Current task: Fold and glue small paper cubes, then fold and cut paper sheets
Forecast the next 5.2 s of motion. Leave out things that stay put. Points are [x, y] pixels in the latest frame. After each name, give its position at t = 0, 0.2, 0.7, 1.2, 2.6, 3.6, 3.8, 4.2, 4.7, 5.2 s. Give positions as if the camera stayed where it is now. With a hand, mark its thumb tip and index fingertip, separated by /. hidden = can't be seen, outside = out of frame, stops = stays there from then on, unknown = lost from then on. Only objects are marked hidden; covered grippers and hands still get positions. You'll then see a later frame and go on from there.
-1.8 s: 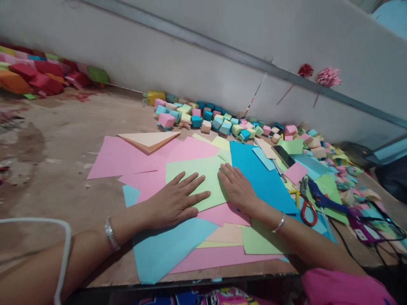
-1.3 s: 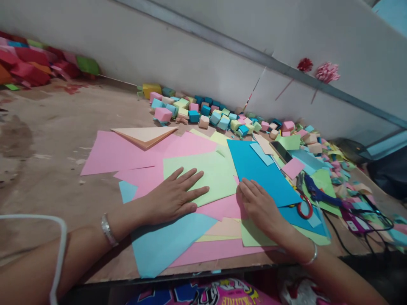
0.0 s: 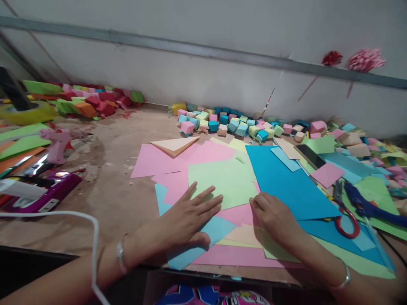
light green paper sheet: [221, 184] [220, 184] [221, 183] [217, 180] [215, 196] [217, 196] [217, 195] [217, 195] [218, 194] [222, 189]
left hand: [212, 250]/[224, 210] [191, 250]/[206, 217] [213, 211]/[212, 208] [232, 189]/[239, 177] [190, 219]/[192, 224] [191, 215]/[190, 225] [189, 213]/[190, 224] [191, 210]/[190, 222] [193, 212]/[192, 219] [207, 212]/[210, 219]
right hand: [255, 205]/[254, 210] [256, 205]/[253, 207] [255, 206]/[254, 209] [244, 203]/[242, 204] [234, 199]/[242, 211] [232, 199]/[243, 211] [232, 199]/[243, 211] [232, 199]/[243, 211] [232, 200]/[241, 211] [235, 196]/[236, 202]

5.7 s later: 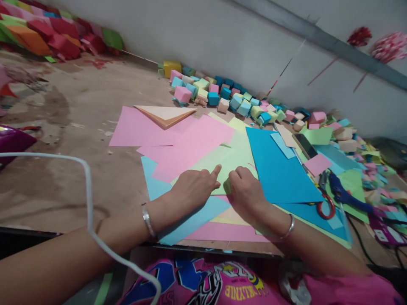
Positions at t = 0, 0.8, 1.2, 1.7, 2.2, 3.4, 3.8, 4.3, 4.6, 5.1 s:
light green paper sheet: [223, 167] [229, 171] [229, 170] [229, 171] [219, 173] [233, 168] [222, 173] [224, 174] [225, 178] [218, 194]
left hand: [215, 185]/[219, 167] [216, 183]/[220, 165] [220, 183]/[219, 166] [214, 195]/[213, 166] [185, 187]/[191, 168] [219, 189]/[225, 168] [212, 195]/[212, 185] [215, 209]/[215, 192] [208, 206]/[208, 193] [176, 197]/[189, 192]
right hand: [237, 185]/[233, 186] [246, 207]/[241, 208] [238, 199]/[235, 201] [239, 199]/[236, 203] [237, 199]/[235, 203] [238, 199]/[233, 201] [248, 202]/[236, 195] [229, 208]/[225, 202] [226, 207]/[220, 195] [253, 194]/[240, 187]

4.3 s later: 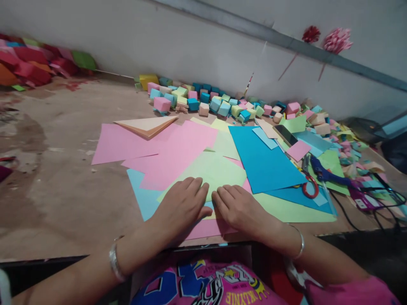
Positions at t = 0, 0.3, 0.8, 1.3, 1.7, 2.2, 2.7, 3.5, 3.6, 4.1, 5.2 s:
light green paper sheet: [211, 174] [212, 177] [206, 193] [197, 198] [200, 180] [207, 191] [213, 203] [208, 171] [205, 169] [199, 173] [198, 171]
left hand: [207, 208]/[205, 192] [200, 206]/[198, 194] [164, 203]/[177, 195] [155, 208]/[163, 202] [162, 197]/[168, 194] [165, 196]/[171, 198] [172, 201]/[192, 195] [170, 188]/[160, 199] [170, 187]/[159, 196] [164, 190]/[159, 187] [175, 204]/[186, 196]
right hand: [219, 204]/[215, 200] [216, 204]/[208, 194] [238, 187]/[226, 182] [224, 182]/[218, 186] [228, 179]/[224, 183] [229, 181]/[228, 187] [231, 186]/[219, 188] [225, 182]/[225, 186] [223, 181]/[226, 180] [224, 182]/[221, 168] [220, 197]/[216, 190]

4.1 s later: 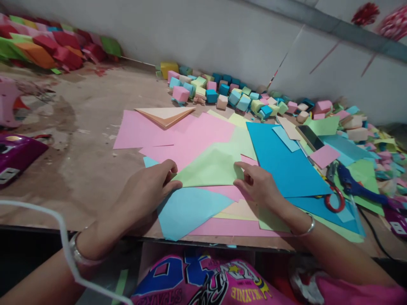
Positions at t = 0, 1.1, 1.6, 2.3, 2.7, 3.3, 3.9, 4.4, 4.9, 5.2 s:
light green paper sheet: [213, 168] [212, 166] [207, 167] [210, 155] [213, 153] [212, 155] [213, 154] [213, 154] [209, 155] [209, 155]
slim metal craft knife: hidden hidden hidden hidden [301, 149] [336, 149] [257, 158] [253, 164] [250, 171] [246, 171]
left hand: [177, 181]/[172, 177] [187, 196]/[198, 190] [150, 205]/[172, 193] [206, 164]/[205, 144] [207, 165]/[208, 136] [201, 155]/[206, 151] [197, 155]/[201, 152] [197, 154]/[201, 150] [217, 182]/[227, 171] [218, 189]/[229, 174]
right hand: [237, 180]/[235, 166] [232, 196]/[228, 188] [236, 202]/[230, 202] [272, 153]/[261, 149] [299, 152]/[295, 146] [351, 159]/[344, 155] [271, 162]/[261, 158] [263, 166]/[251, 161] [257, 172]/[248, 169] [258, 172]/[248, 175]

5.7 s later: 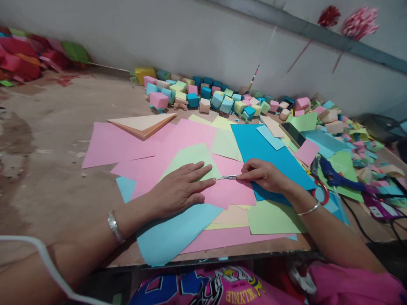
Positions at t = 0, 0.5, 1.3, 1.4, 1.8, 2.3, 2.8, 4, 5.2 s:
light green paper sheet: [192, 164] [193, 165] [197, 167] [196, 168] [194, 170] [191, 169] [190, 170] [191, 169] [209, 155]
slim metal craft knife: [233, 177] [228, 180] [217, 186] [216, 187] [206, 193] [206, 189] [193, 199] [247, 151] [248, 153]
left hand: [206, 200]/[216, 182] [206, 200]/[217, 181] [197, 189]/[206, 182] [196, 190]/[205, 182] [197, 188]/[206, 181] [176, 200]/[189, 183] [173, 206]/[186, 187] [186, 170]/[180, 143] [216, 127]/[223, 96]
right hand: [245, 176]/[236, 181] [238, 183]/[229, 186] [226, 193]/[220, 193] [226, 193]/[220, 193] [215, 198]/[208, 197] [217, 192]/[209, 195] [205, 202]/[201, 202] [248, 159]/[242, 153] [235, 178]/[240, 152]

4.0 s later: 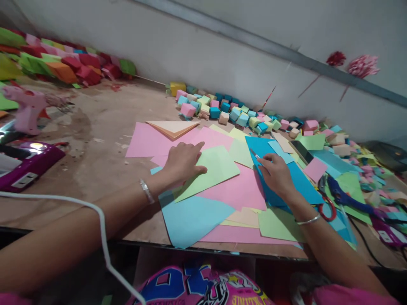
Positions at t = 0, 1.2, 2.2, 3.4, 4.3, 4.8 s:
light green paper sheet: [210, 169] [234, 156] [220, 160] [221, 182] [216, 210] [226, 190]
left hand: [206, 170]/[203, 146] [242, 135]/[251, 112] [213, 159]/[210, 162] [210, 159]/[210, 163] [222, 192]/[213, 200] [207, 174]/[200, 177]
right hand: [260, 166]/[255, 161] [253, 178]/[259, 157] [240, 162]/[243, 168] [241, 159]/[240, 166] [223, 187]/[229, 197] [241, 176]/[239, 178]

